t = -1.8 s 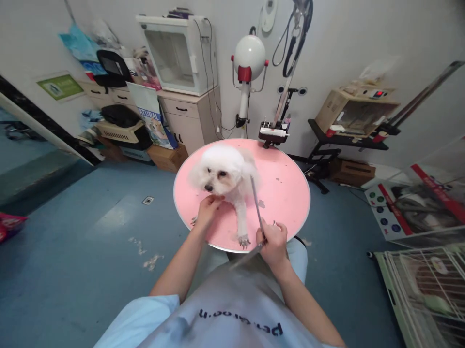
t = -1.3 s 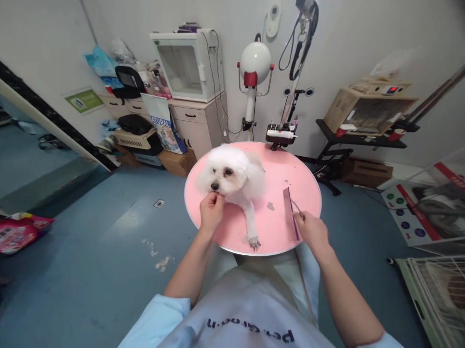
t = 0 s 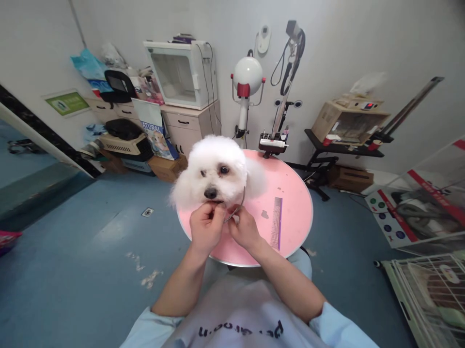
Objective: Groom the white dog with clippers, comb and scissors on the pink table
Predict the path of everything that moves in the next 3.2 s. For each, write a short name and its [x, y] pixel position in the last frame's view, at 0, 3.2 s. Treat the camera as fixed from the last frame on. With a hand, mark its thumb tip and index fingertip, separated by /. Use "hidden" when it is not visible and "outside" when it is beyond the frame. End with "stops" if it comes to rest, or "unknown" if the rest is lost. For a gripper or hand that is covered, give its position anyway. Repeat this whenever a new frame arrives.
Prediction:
white dog: [218, 178] [233, 167]
left hand: [222, 204]/[220, 220] [207, 186]/[207, 185]

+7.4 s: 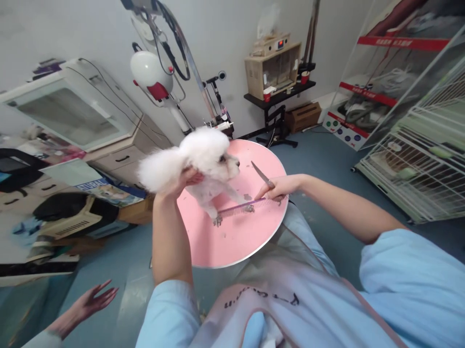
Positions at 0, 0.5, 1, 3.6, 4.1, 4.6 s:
white dog: [202, 162] [204, 166] [207, 171] hidden hidden [194, 160]
purple grooming comb: [248, 206] [279, 181] [274, 178] [278, 187] stops
curved steel scissors: [266, 180] [281, 191] [283, 181] [220, 198] [210, 199] [234, 208]
right hand: [270, 205]/[257, 206] [289, 194]/[285, 189] [282, 190]/[279, 187] [239, 208]/[233, 209] [227, 208]/[228, 206] [256, 206]/[248, 212]

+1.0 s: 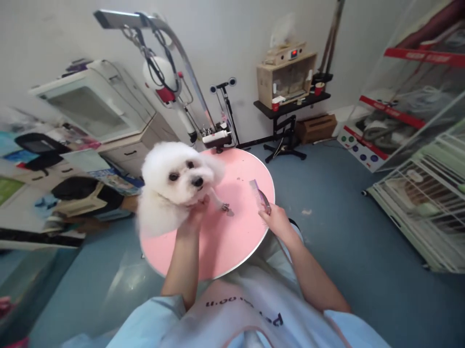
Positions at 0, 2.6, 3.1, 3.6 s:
white dog: [177, 184] hidden hidden [170, 170]
purple grooming comb: [258, 195] [260, 206] stops
curved steel scissors: [264, 201] [174, 218] [162, 218] [197, 227]
right hand: [261, 211]/[260, 207] [184, 235]/[185, 232] [171, 233]/[177, 229] [217, 230]/[208, 235]

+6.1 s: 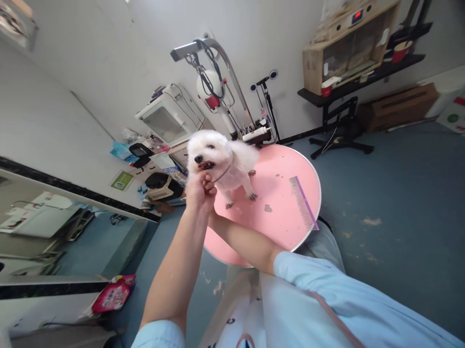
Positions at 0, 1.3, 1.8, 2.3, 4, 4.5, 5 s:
white dog: [220, 162] hidden hidden [219, 167] [210, 177] [211, 177] hidden
purple grooming comb: [304, 203] [251, 199] [199, 188] [251, 169] [194, 156] [208, 131] [275, 184]
curved steel scissors: hidden [264, 239] [212, 200] [254, 215] [210, 150] [225, 145] [272, 163]

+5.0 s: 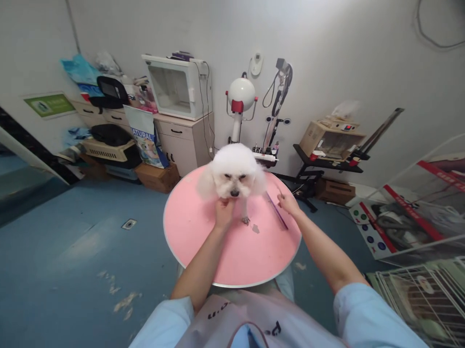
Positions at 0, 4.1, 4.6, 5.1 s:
purple grooming comb: [275, 211] [266, 193] [252, 188] [267, 235]
curved steel scissors: [280, 192] [271, 238] [271, 225] [278, 253]
right hand: [275, 198]/[278, 202] [279, 217]/[268, 206] [269, 203]/[260, 202] [283, 254]/[283, 262]

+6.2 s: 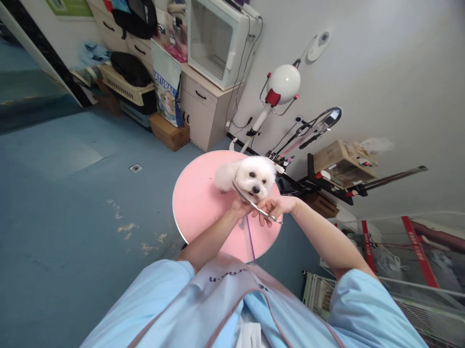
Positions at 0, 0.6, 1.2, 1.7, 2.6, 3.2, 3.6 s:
white dog: [248, 177] [254, 176] [266, 178] [271, 187] [272, 187] [271, 187] [268, 186]
purple grooming comb: [248, 237] [250, 237] [259, 224] [265, 226] [280, 230] stops
curved steel scissors: [254, 205] [244, 233] [260, 225] [261, 225] [263, 223] [254, 212] [250, 218]
left hand: [246, 181]/[257, 178] [248, 190]/[247, 191] [267, 173]/[263, 175] [274, 193]/[270, 187] [274, 192]/[269, 187] [272, 193]/[270, 188] [269, 192]/[265, 186]
right hand: [272, 220]/[254, 217] [249, 243]/[249, 244] [253, 225]/[251, 226] unknown

